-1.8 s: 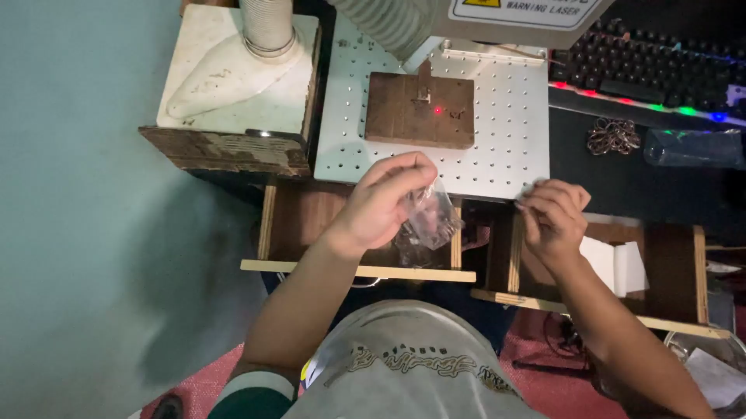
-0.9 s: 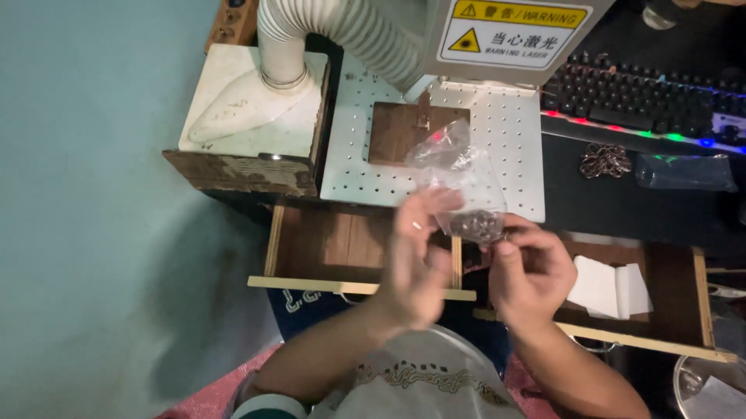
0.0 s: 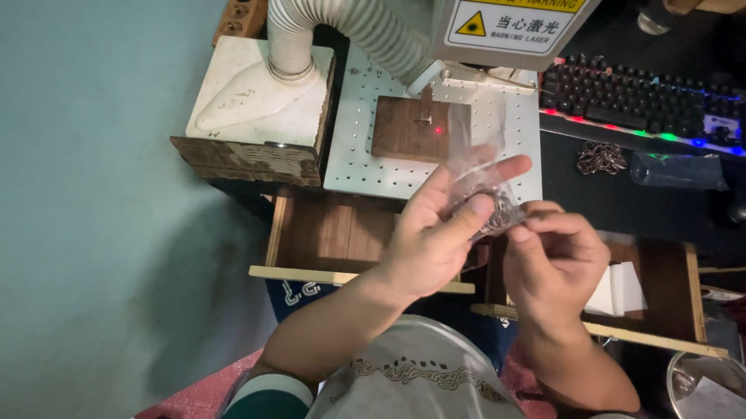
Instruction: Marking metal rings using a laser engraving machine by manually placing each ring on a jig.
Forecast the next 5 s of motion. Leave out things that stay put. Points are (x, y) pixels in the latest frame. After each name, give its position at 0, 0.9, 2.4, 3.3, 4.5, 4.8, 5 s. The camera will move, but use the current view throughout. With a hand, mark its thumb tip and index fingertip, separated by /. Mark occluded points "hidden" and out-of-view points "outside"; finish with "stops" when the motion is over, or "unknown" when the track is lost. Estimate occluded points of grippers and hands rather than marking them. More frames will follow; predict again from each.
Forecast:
clear plastic bag of rings: (485, 189) (480, 220) (468, 224) (436, 258) (480, 248) (445, 259) (426, 264)
clear plastic bag of rings: (408, 255) (408, 255) (408, 255) (408, 255) (398, 201) (397, 222) (412, 232)
left hand: (485, 203)/(496, 153) (510, 281)/(482, 196) (464, 254)/(482, 192) (355, 246)/(353, 243) (384, 222)/(401, 214) (392, 225)/(403, 214) (396, 238)/(373, 194)
right hand: (514, 230)/(531, 227) (586, 221)/(613, 213) (496, 208)/(494, 203) (444, 256)/(447, 253) (512, 217)/(509, 226) (451, 254)/(454, 259) (432, 272)/(432, 271)

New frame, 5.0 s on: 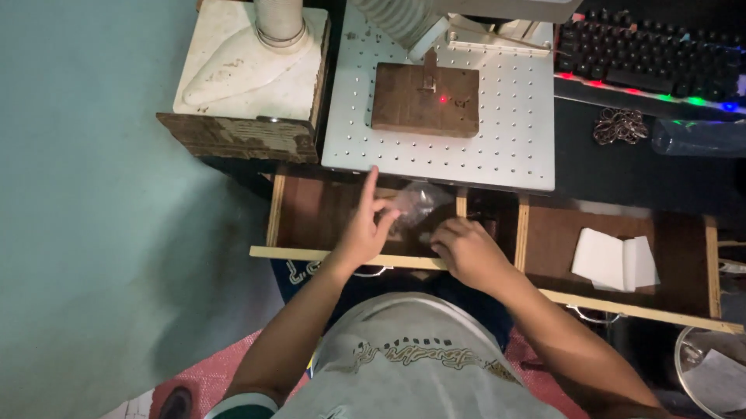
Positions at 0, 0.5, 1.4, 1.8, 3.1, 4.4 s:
clear plastic bag of rings: (414, 206) (404, 234) (404, 220) stops
empty clear plastic bag: (699, 137) (699, 137) (699, 137) (726, 135) (704, 135) (704, 135)
small white label: hidden hidden (644, 126) hidden (499, 179) hidden
left hand: (396, 214)/(372, 167) (402, 245)/(400, 238) (400, 248)/(398, 225) (399, 245)/(396, 224) (502, 173)/(507, 156) (357, 224)/(354, 213)
right hand: (434, 248)/(435, 247) (419, 248)/(419, 246) (655, 133)/(656, 128) (654, 140)/(653, 128) (511, 198)/(526, 175) (567, 11)/(557, 12)

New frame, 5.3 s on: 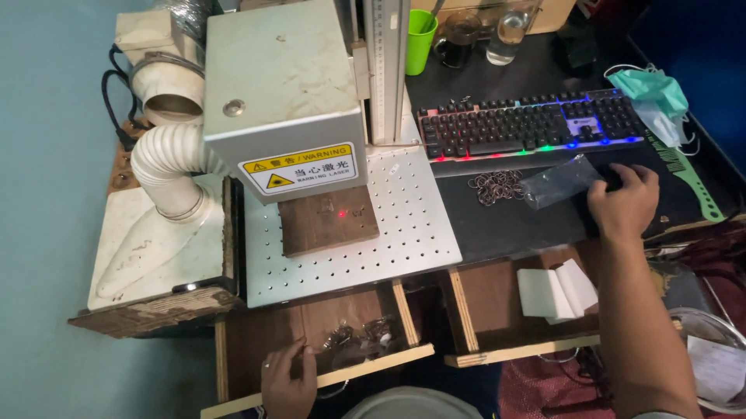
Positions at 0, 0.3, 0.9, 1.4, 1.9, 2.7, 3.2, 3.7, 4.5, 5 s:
empty clear plastic bag: (559, 182) (559, 182) (559, 182) (559, 182) (559, 182) (559, 182) (559, 182) (559, 182) (568, 169) (558, 178)
right hand: (606, 182)/(615, 164) (619, 179)/(631, 159) (622, 183)/(632, 171) (610, 184)/(623, 166) (610, 182)/(624, 168) (612, 183)/(627, 164) (632, 149)/(622, 127) (611, 140)/(606, 128) (607, 183)/(634, 162) (610, 185)/(625, 168)

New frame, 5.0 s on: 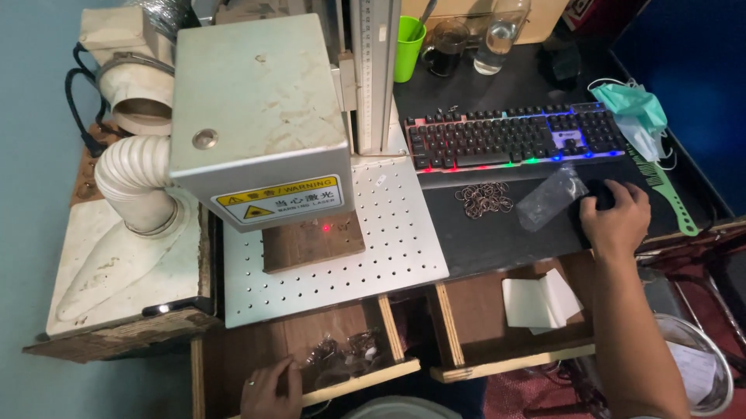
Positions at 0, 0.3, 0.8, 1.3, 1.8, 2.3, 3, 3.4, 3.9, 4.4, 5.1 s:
right hand: (594, 198)/(609, 181) (599, 198)/(613, 182) (600, 198)/(614, 183) (602, 196)/(629, 179) (599, 198)/(632, 187) (606, 195)/(643, 180) (466, 165)/(459, 150) (454, 141)/(444, 116) (465, 126)/(462, 101) (471, 217)/(471, 196) (479, 210)/(473, 196)

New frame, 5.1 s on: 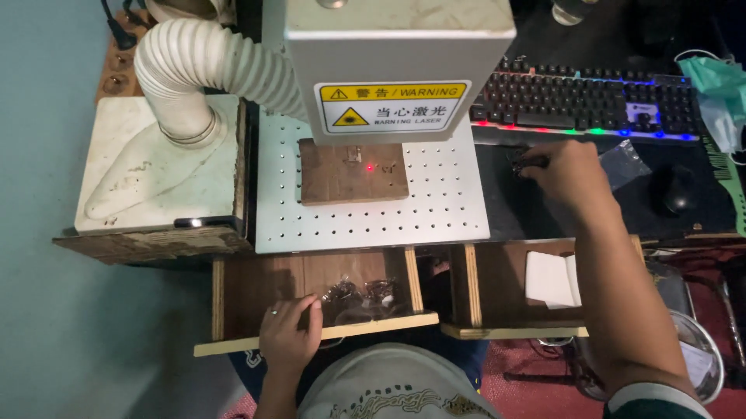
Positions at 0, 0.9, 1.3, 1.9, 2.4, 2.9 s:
small bunch of metal rings: hidden (557, 156) (546, 155) (541, 157) (542, 159) (410, 199)
left hand: (315, 302)/(316, 300) (308, 307)/(309, 304) (322, 294)/(323, 288) (318, 289)/(318, 282) (322, 289)/(322, 282) (383, 249)/(362, 224)
right hand: (529, 174)/(525, 157) (564, 150)/(569, 137) (551, 150)/(558, 138) (529, 159)/(539, 140) (541, 157)/(544, 139) (417, 203)/(421, 184)

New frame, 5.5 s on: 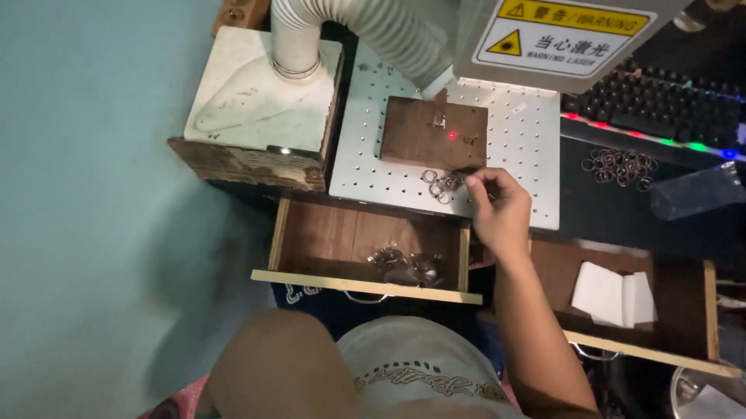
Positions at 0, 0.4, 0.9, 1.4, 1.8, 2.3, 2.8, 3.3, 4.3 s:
brown wooden jig block: (434, 135) (434, 135) (434, 135) (440, 139) (442, 138) (445, 140) (444, 139) (445, 139) (450, 138)
single metal ring: (465, 177) (472, 178) (476, 152) (454, 139) (448, 136) (446, 132) (446, 130) (448, 127) (455, 126)
right hand: (471, 181)/(472, 182) (477, 180)/(474, 182) (482, 157)/(483, 150) (467, 142)/(462, 139) (460, 142)/(454, 137) (457, 139)/(453, 133) (458, 133)/(458, 130) (458, 134)/(456, 128) (489, 180)/(499, 142)

